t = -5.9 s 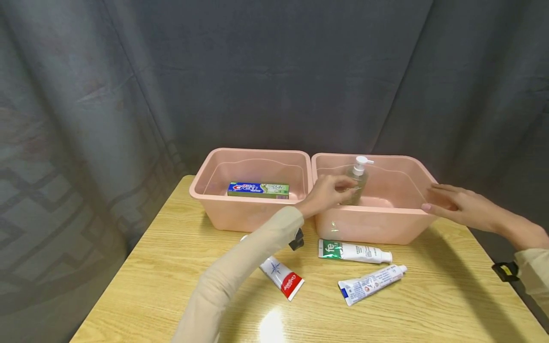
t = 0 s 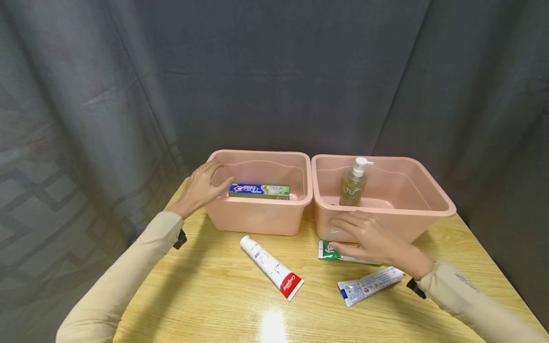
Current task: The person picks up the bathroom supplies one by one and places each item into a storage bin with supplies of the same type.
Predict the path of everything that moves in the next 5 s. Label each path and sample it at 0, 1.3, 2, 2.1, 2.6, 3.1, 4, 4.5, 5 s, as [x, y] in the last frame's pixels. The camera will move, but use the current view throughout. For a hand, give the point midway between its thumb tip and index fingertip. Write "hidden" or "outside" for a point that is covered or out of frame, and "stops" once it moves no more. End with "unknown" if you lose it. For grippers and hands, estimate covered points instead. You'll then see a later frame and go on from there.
white and red Colgate toothpaste tube: [272, 268] [272, 268] [272, 268] [272, 268] [272, 268] [271, 267] [271, 262] [271, 261] [273, 257]
right hand: [334, 237] [297, 249] [283, 260] [281, 262] [276, 268] [273, 271] [276, 268] [278, 269] [282, 265]

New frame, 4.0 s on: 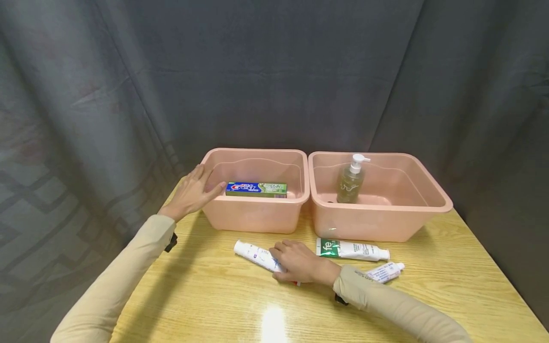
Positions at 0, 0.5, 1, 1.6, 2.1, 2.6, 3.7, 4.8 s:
white and red Colgate toothpaste tube: [269, 261] [269, 260] [270, 255] [269, 254] [267, 246] [266, 241] [263, 228] [263, 204]
right hand: [273, 266] [276, 268] [280, 263] [278, 261] [276, 249] [276, 244] [275, 228] [277, 206]

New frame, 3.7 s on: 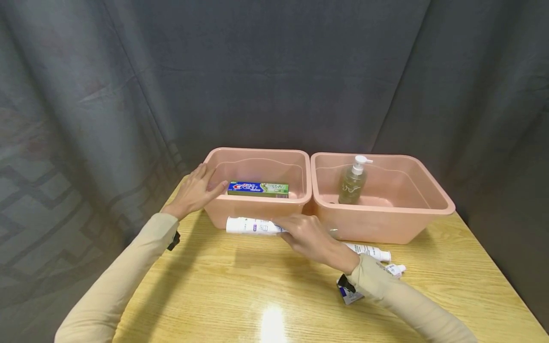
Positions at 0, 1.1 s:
white and red Colgate toothpaste tube: [265, 228] [266, 204]
right hand: [277, 228] [279, 206]

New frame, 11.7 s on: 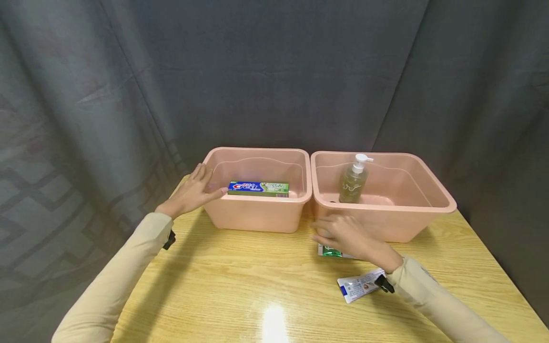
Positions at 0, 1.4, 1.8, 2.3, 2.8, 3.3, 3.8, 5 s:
right hand: [315, 235] [339, 245] [350, 248] [362, 250] [370, 254] [370, 256] [370, 254] [366, 250]

